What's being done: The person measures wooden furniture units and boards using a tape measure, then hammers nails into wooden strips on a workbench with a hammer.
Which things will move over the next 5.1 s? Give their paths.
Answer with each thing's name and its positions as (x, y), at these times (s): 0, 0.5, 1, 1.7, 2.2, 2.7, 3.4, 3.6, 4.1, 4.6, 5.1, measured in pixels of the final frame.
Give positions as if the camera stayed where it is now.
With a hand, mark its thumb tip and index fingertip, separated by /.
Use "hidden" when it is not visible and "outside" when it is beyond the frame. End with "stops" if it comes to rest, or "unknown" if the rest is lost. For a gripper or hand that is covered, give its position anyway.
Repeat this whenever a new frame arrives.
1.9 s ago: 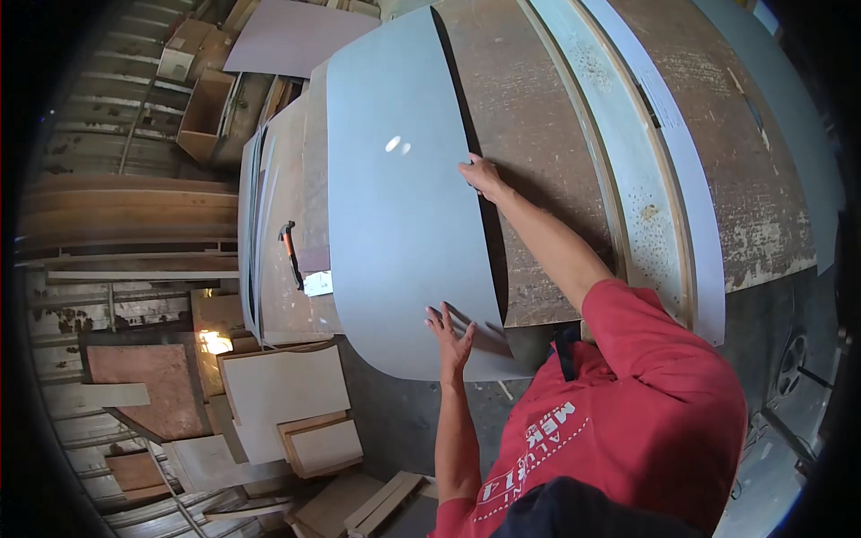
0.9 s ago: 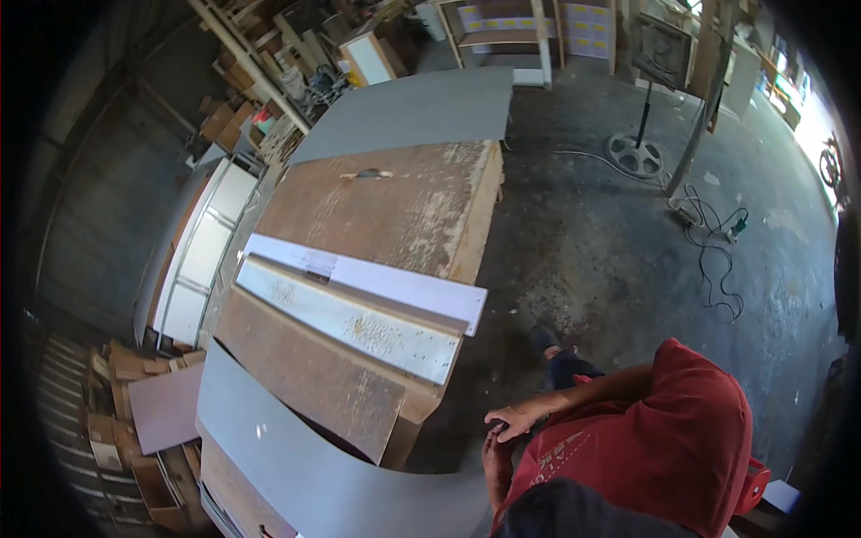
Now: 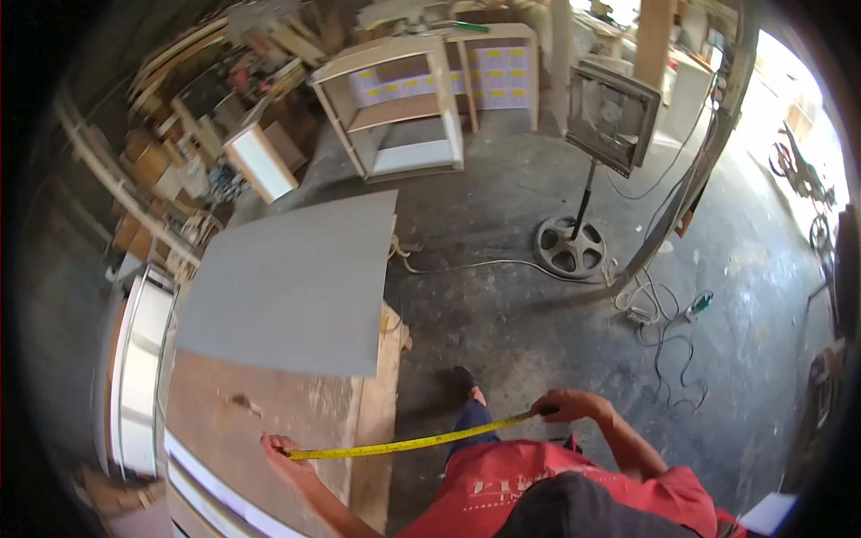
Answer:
black tape measure with yellow blade: (548, 409) (527, 281) (471, 128) (427, 63) (423, 58) stops
left hand: (266, 432)/(278, 445) (321, 201)/(328, 198) (371, 159)/(372, 159) (391, 81)/(391, 81) (413, 57)/(413, 54) (416, 65)/(418, 59) (426, 63)/(425, 54) stops
right hand: (545, 421)/(532, 410) (523, 297)/(522, 294) (470, 136)/(472, 142) (431, 62)/(431, 69) (427, 58)/(429, 66) (421, 65)/(432, 68) (419, 64)/(430, 66) (418, 64)/(430, 66) (418, 64)/(430, 66) (419, 65)/(431, 66) (426, 63)/(433, 68)

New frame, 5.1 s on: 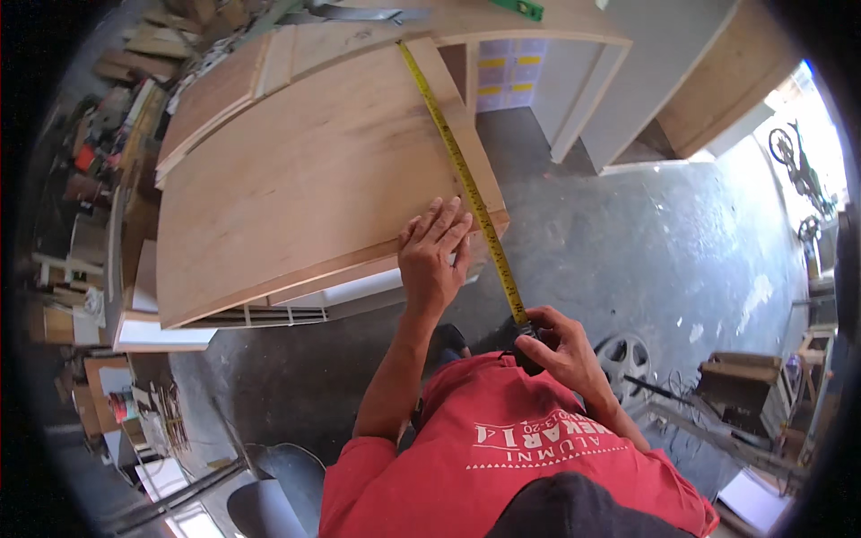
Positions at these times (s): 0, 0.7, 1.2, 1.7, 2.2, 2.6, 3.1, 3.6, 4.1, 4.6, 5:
black tape measure with yellow blade: (535, 344) (529, 338) (575, 515) outside outside outside stops
left hand: (465, 241)/(466, 215) (552, 431)/(525, 426) (584, 473)/(559, 481) outside outside outside outside outside outside outside outside
right hand: (517, 345)/(523, 322) (499, 314)/(483, 316) (552, 502)/(521, 510) outside outside outside outside outside outside outside outside

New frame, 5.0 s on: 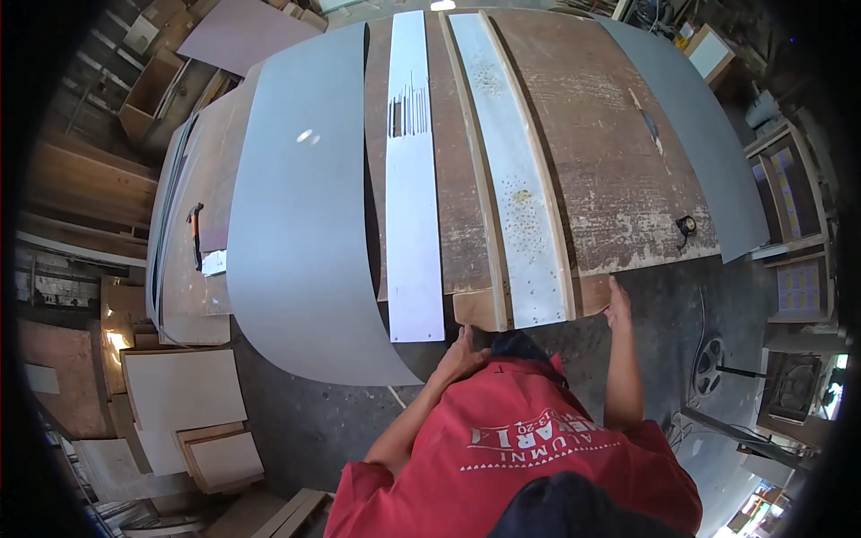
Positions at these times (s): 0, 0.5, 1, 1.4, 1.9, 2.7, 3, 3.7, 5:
wooden T-shaped saw fence: (511, 168) (507, 166) (500, 147) (478, 155) (470, 150) (449, 155) (497, 142) (525, 173) (468, 154)
orange and black claw hammer: (196, 235) (196, 235) (196, 235) (196, 235) (208, 210) (263, 121) (594, 257) (655, 272) (590, 250)
left hand: (489, 351)/(467, 325) (491, 338)/(476, 329) (418, 288)/(424, 271) (237, 232)/(235, 229) (276, 179)/(272, 179) (265, 187)/(278, 171) (491, 314)/(501, 270) (552, 241)/(521, 205) (483, 219)/(454, 175)
right hand: (613, 276)/(614, 283) (610, 278)/(608, 288) (632, 277)/(632, 294) (580, 298)/(590, 310) (565, 284)/(579, 303) (515, 245)/(538, 214) (539, 278)/(534, 241) (619, 291)/(615, 285) (565, 252)/(561, 258)

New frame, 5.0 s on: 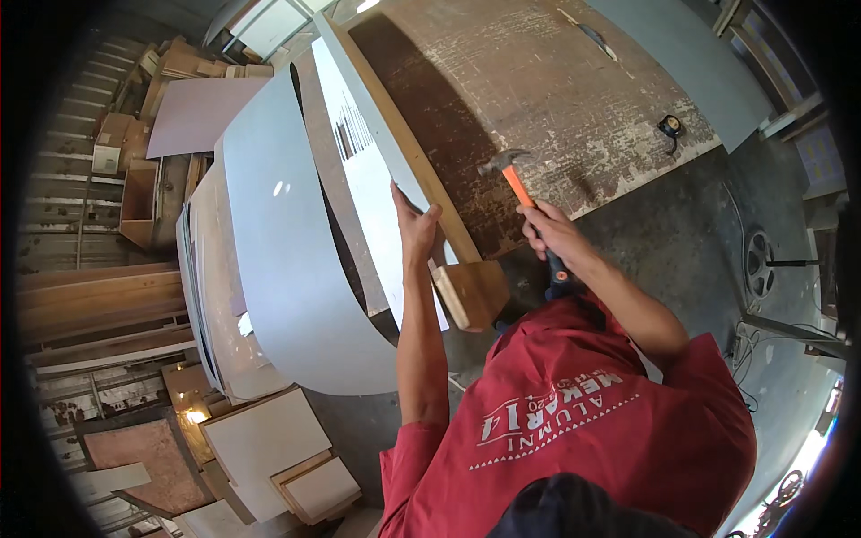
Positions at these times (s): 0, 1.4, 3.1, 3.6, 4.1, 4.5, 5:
black tape measure with yellow blade: (670, 126) (670, 126) (670, 126) (670, 126) (670, 126) (668, 131) (622, 180)
wooden T-shaped saw fence: (397, 155) (376, 120) (423, 152) (438, 158) (431, 164) (443, 159) (454, 152)
orange and black claw hammer: (526, 204) (402, 42) (637, 140) (701, 129) (705, 106) (707, 120) (707, 120)
left hand: (436, 207)/(398, 177) (450, 237)/(412, 221) (492, 188)/(446, 161) (515, 302)/(487, 314) (501, 292)/(496, 296) (501, 310)/(508, 312) (507, 300)/(504, 310)
right hand: (523, 209)/(524, 216) (393, 54)/(393, 62) (628, 158)/(627, 156) (696, 150)/(700, 140) (693, 128)/(697, 116) (662, 143)/(664, 129) (625, 178)/(614, 188)

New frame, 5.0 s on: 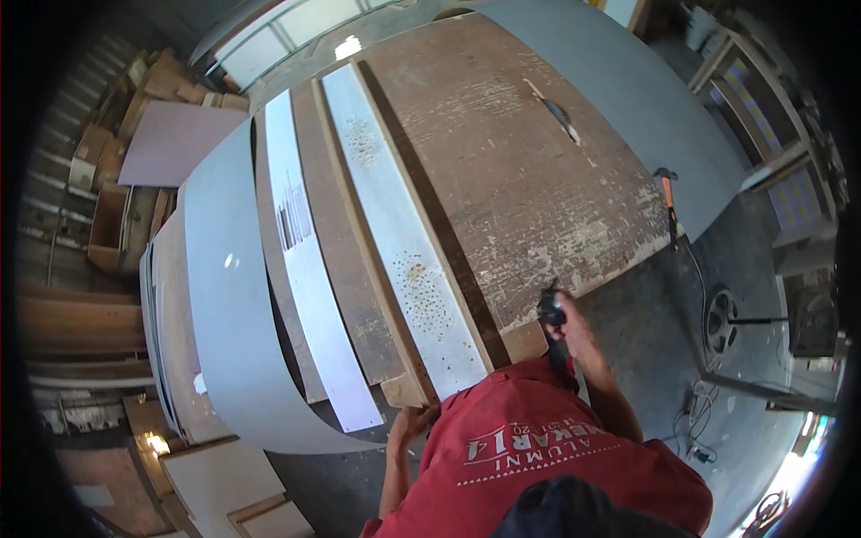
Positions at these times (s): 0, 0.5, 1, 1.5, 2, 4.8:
black tape measure with yellow blade: (552, 308) (524, 353) (664, 191) (624, 119) (595, 118) hidden
wooden T-shaped saw fence: (397, 239) (383, 220) (383, 220) (383, 220) (339, 266) hidden
left hand: (434, 402)/(433, 406) (500, 349)/(503, 334) (435, 235)/(434, 229) (425, 211)/(412, 193) (426, 416)/(427, 412) unknown
right hand: (561, 295)/(550, 302) (511, 368)/(518, 336) (653, 207)/(647, 186) (621, 130)/(611, 120) (594, 127)/(585, 118) unknown

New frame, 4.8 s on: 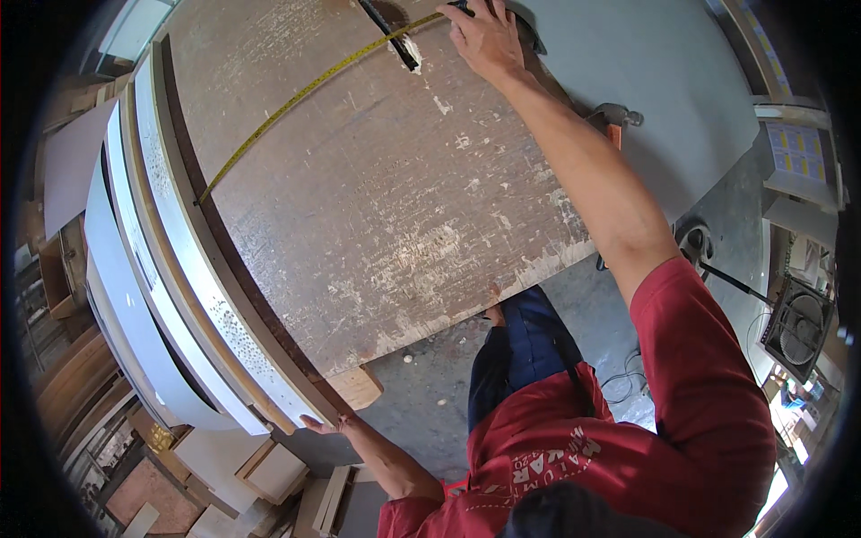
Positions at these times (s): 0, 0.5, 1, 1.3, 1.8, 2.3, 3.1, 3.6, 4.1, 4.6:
black tape measure with yellow blade: hidden (466, 8) (465, 9) (464, 6) (477, 14) (475, 21) (473, 21) (471, 21) (482, 136) (498, 139)
wooden T-shaped saw fence: hidden hidden (195, 262) (203, 262) (219, 247) (226, 235) (219, 250) (225, 246) (228, 224) (236, 240)
orange and black claw hammer: (615, 140) (615, 140) (615, 140) (615, 140) (615, 140) (615, 140) (615, 140) (615, 140) (615, 140) (614, 160)

